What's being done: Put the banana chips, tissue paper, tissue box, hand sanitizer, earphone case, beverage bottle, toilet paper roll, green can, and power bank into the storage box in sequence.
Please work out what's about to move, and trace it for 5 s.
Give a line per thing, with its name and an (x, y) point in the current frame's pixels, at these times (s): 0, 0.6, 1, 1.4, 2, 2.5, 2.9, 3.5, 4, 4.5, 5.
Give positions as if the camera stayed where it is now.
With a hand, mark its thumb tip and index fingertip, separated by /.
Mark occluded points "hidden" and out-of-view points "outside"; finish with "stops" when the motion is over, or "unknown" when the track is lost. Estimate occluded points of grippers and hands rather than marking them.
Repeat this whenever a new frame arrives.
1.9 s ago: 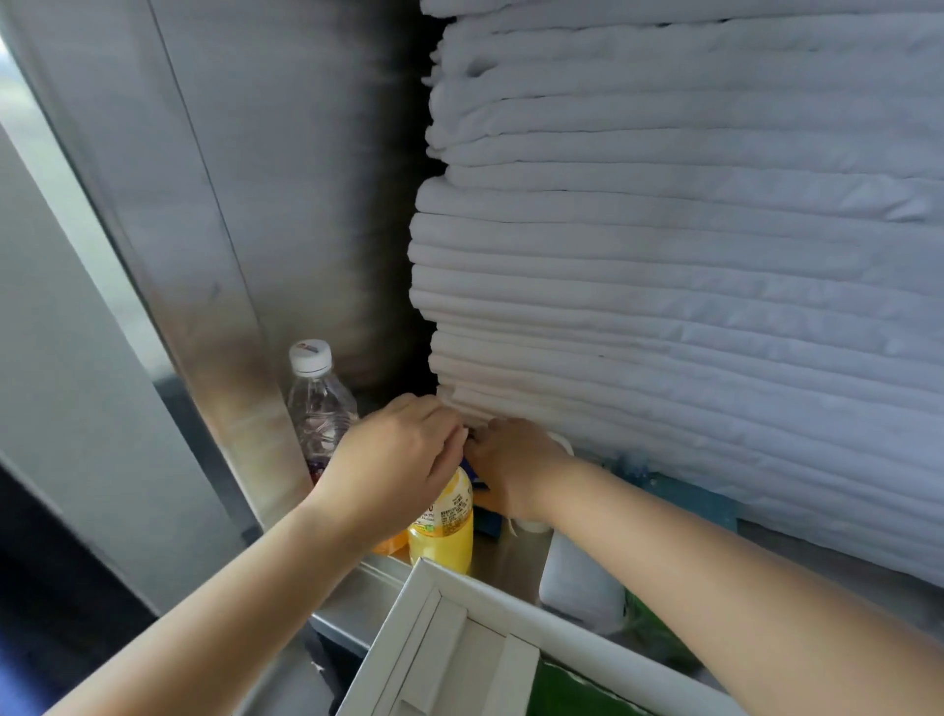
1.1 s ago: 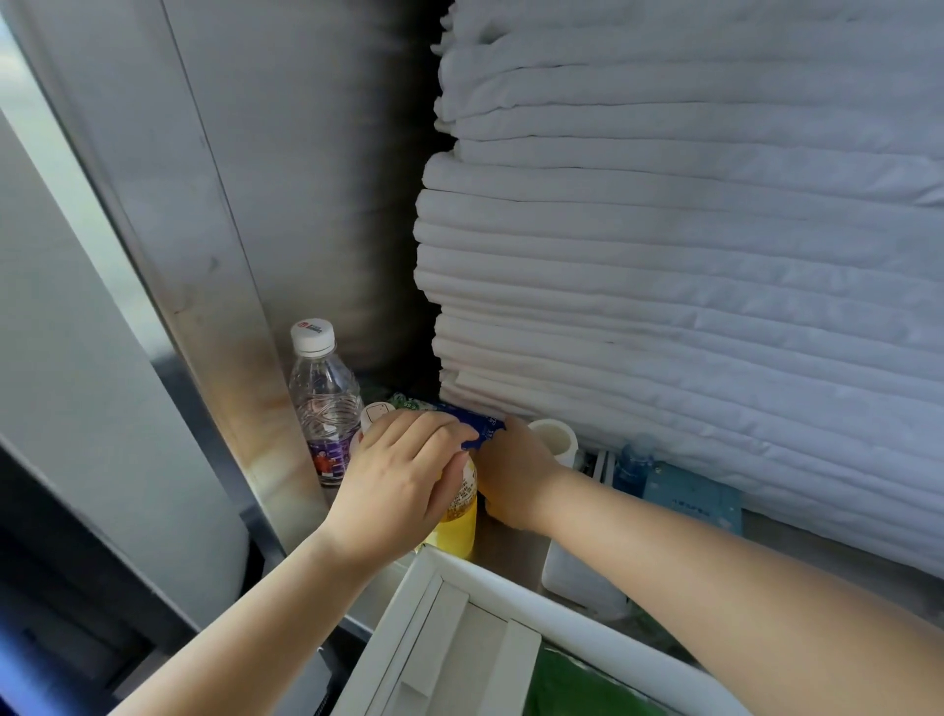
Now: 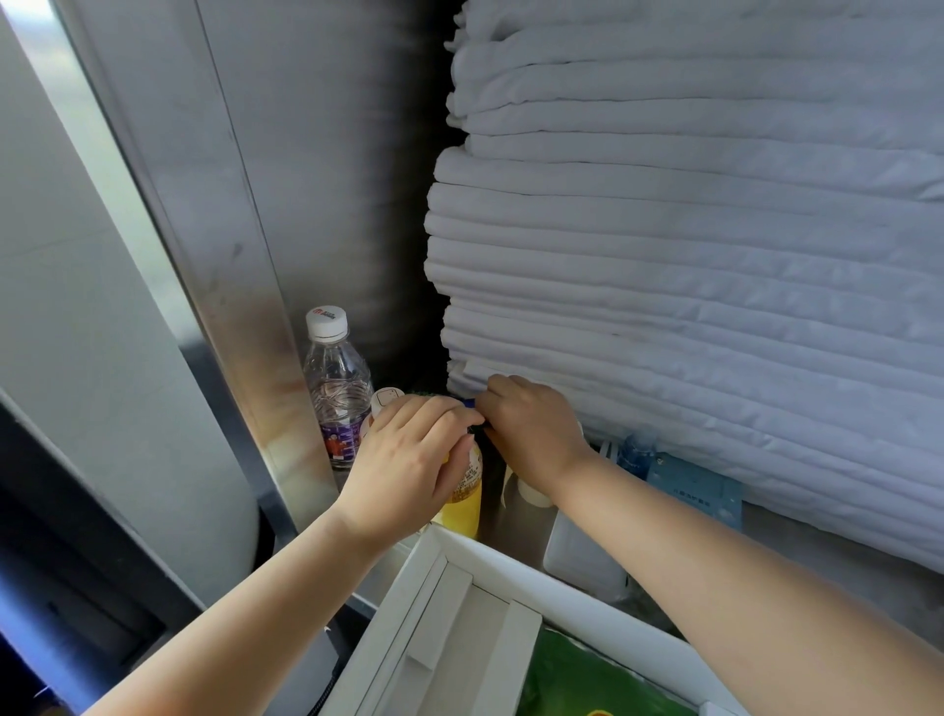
blue and green wet wipes pack: (468, 404) (543, 392) (631, 399) (756, 446) outside outside outside outside outside outside outside
left hand: (464, 424)/(468, 416) (465, 429)/(468, 422) (469, 433)/(467, 414) (541, 453)/(533, 390) (623, 679)/(635, 592) outside/(578, 683) outside/(582, 712) outside outside outside outside/(608, 682)
right hand: (497, 438)/(492, 428) (588, 393)/(581, 414) (712, 377)/(694, 418) (835, 459)/(825, 494) (773, 695)/outside outside outside outside outside outside outside

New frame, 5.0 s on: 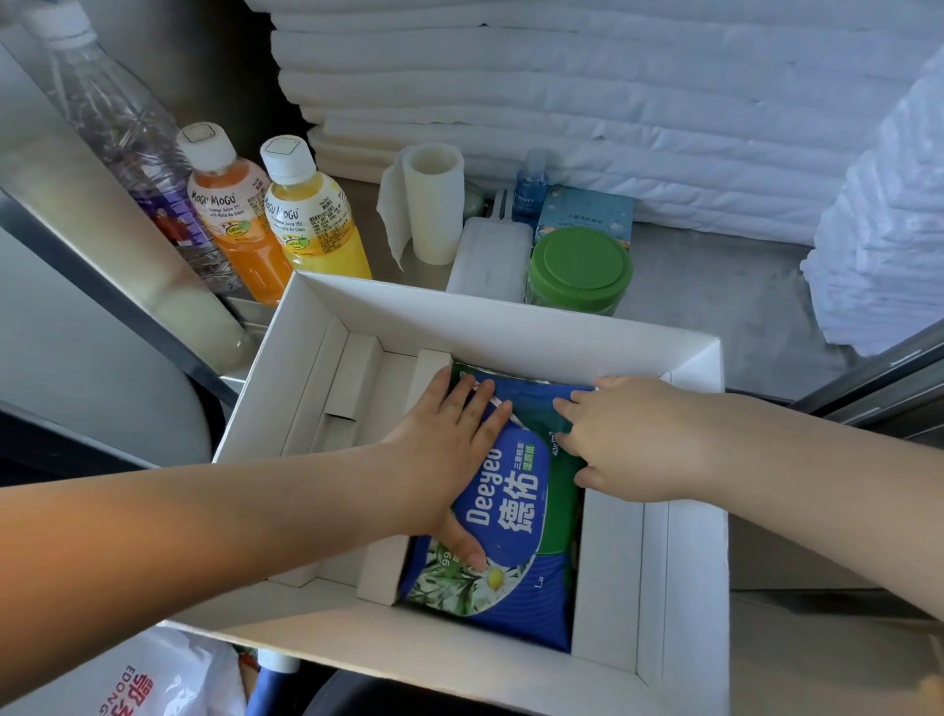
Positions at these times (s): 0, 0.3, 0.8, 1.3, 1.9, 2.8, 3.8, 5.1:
small light blue tissue box: (586, 213) (586, 213) (586, 213) (586, 213) (586, 213) (586, 213) (586, 213) (613, 218)
left hand: (490, 548)/(516, 388) (499, 551)/(531, 408) (490, 555)/(528, 412) (492, 552)/(528, 408) (495, 537)/(506, 400) (491, 526)/(504, 386) (475, 553)/(497, 401) (486, 367)/(513, 284)
right hand: (562, 464)/(551, 432) (550, 474)/(524, 436) (554, 488)/(517, 425) (559, 483)/(537, 426) (550, 447)/(562, 441) (576, 440)/(553, 411) (562, 463)/(552, 429) (665, 265)/(620, 210)

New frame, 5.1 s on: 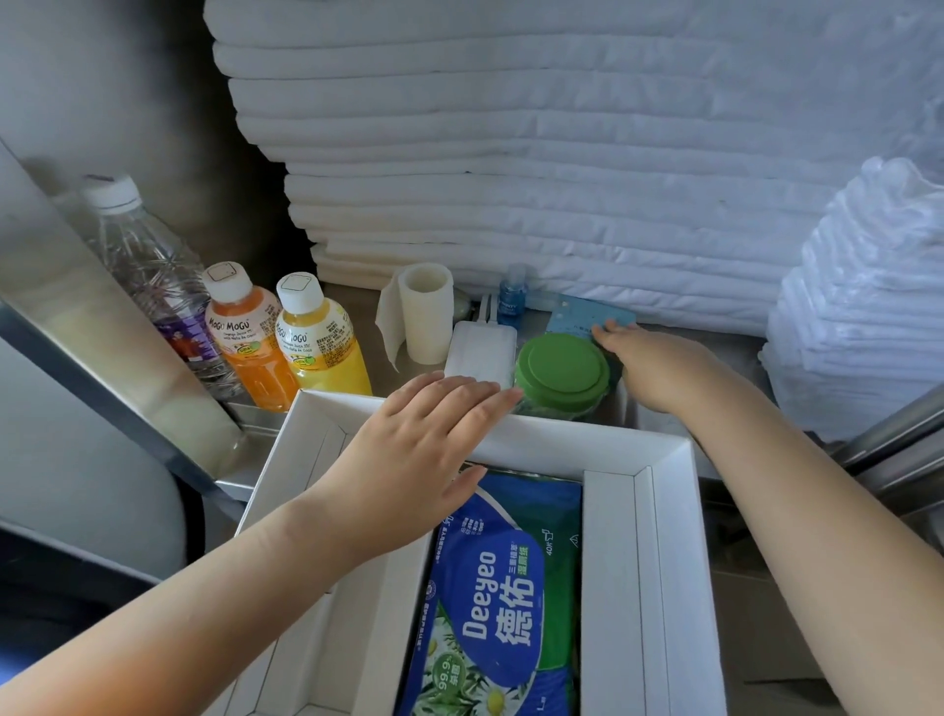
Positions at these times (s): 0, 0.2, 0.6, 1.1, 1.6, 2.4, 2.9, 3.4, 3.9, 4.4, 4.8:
small light blue tissue box: (587, 320) (616, 337) (617, 336) (630, 342) (643, 322) (534, 521) (496, 511) (512, 507) (510, 487) (498, 489) (498, 488)
left hand: (479, 470)/(502, 392) (483, 468)/(503, 392) (483, 466)/(503, 391) (482, 466)/(501, 392) (483, 466)/(500, 394) (457, 489)/(473, 393) (494, 579)/(482, 429) (499, 555)/(488, 445) (478, 577)/(507, 495) (486, 604)/(508, 496) (493, 611)/(525, 513)
right hand: (637, 362)/(593, 313) (640, 371)/(638, 343) (608, 365)/(632, 322) (609, 360)/(661, 319) (623, 372)/(674, 275) (545, 602)/(567, 518) (493, 586)/(511, 499) (529, 551)/(519, 506) (555, 566)/(525, 533) (560, 570)/(501, 509) (540, 569)/(511, 545)

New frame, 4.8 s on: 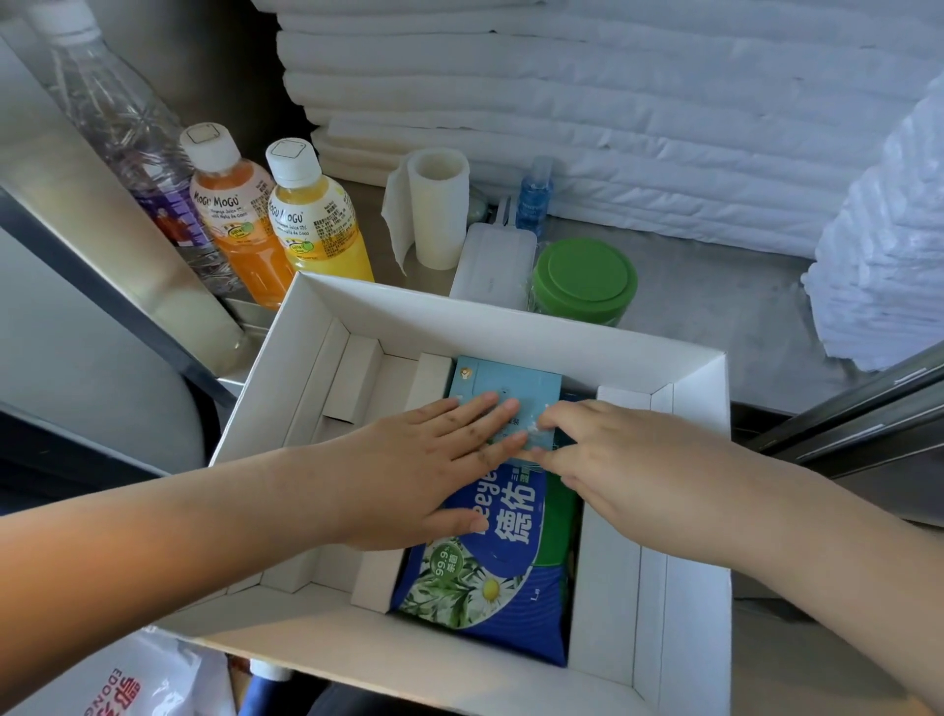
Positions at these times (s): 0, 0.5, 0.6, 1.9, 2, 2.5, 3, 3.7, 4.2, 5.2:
small blue hand sanitizer bottle: (534, 195) (534, 195) (534, 195) (534, 202) (535, 206) (494, 191) (405, 345) (387, 434) (380, 452) (372, 465)
left hand: (495, 512)/(535, 421) (497, 462)/(529, 402) (494, 411)/(502, 396) (436, 332)/(440, 283) (437, 334)/(439, 285) (404, 351)/(412, 268) (397, 398)/(385, 330) (381, 458)/(355, 413) (375, 506)/(362, 412) (379, 522)/(375, 454)
right hand: (546, 477)/(517, 453) (537, 424)/(516, 429) (547, 382)/(531, 390) (554, 184)/(539, 167) (558, 176)/(543, 169) (557, 178)/(533, 141) (437, 308)/(414, 283) (398, 403)/(378, 387) (388, 415)/(375, 408) (482, 237)/(452, 242)

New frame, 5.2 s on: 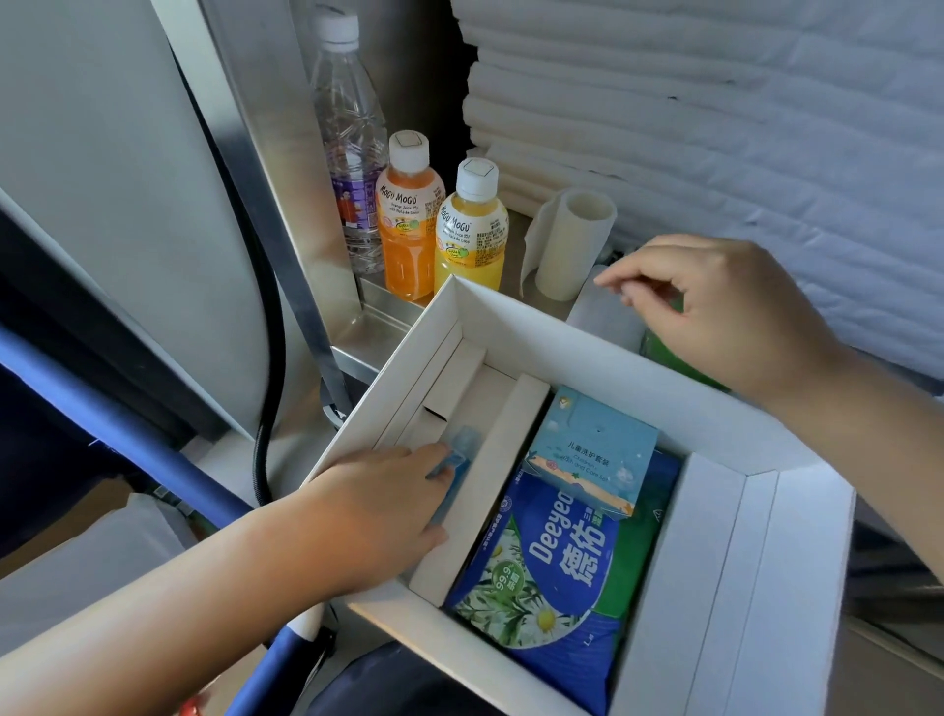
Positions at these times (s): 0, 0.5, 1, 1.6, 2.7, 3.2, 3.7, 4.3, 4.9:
small blue hand sanitizer bottle: (454, 464) (457, 461) (455, 458) (460, 454) (455, 462) (451, 471) (440, 486) hidden hidden
pale green earphone case: hidden (610, 245) hidden hidden (671, 196) (584, 268) (478, 410) (455, 437) (464, 433)
left hand: (455, 518)/(459, 454) (457, 518)/(455, 457) (458, 519)/(460, 453) (460, 520)/(462, 458) (459, 518)/(457, 457) (460, 514)/(451, 464) (452, 516)/(420, 495) (454, 510)/(428, 502) (461, 505)/(482, 428)
right hand: (631, 284)/(599, 281) (622, 254)/(603, 241) (613, 250)/(602, 245) (586, 250)/(592, 249) (656, 223)/(685, 157) (577, 317)/(606, 210) (513, 418)/(469, 377) (502, 422)/(447, 411) (492, 416)/(461, 407)

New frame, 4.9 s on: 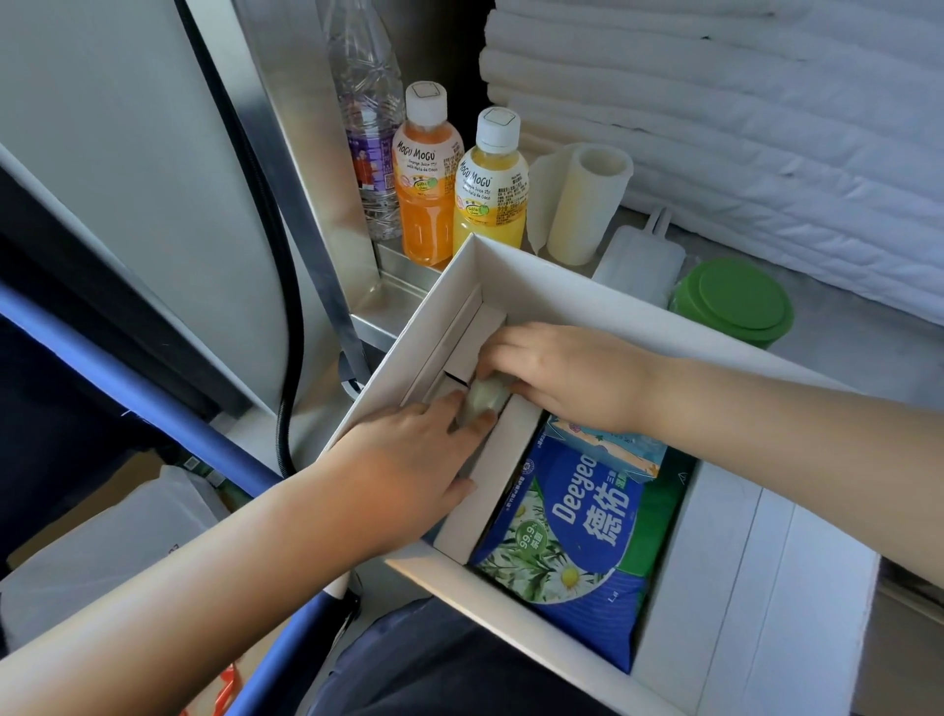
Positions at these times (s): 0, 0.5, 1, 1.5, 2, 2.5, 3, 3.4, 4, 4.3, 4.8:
right hand: (514, 380)/(483, 371) (551, 373)/(517, 358) (522, 370)/(480, 361) (555, 376)/(513, 361) (551, 367)/(527, 360) (540, 371)/(504, 357) (515, 357)/(508, 349) (543, 354)/(519, 351) (560, 361)/(521, 352) (567, 376)/(513, 348) (554, 372)/(507, 351)

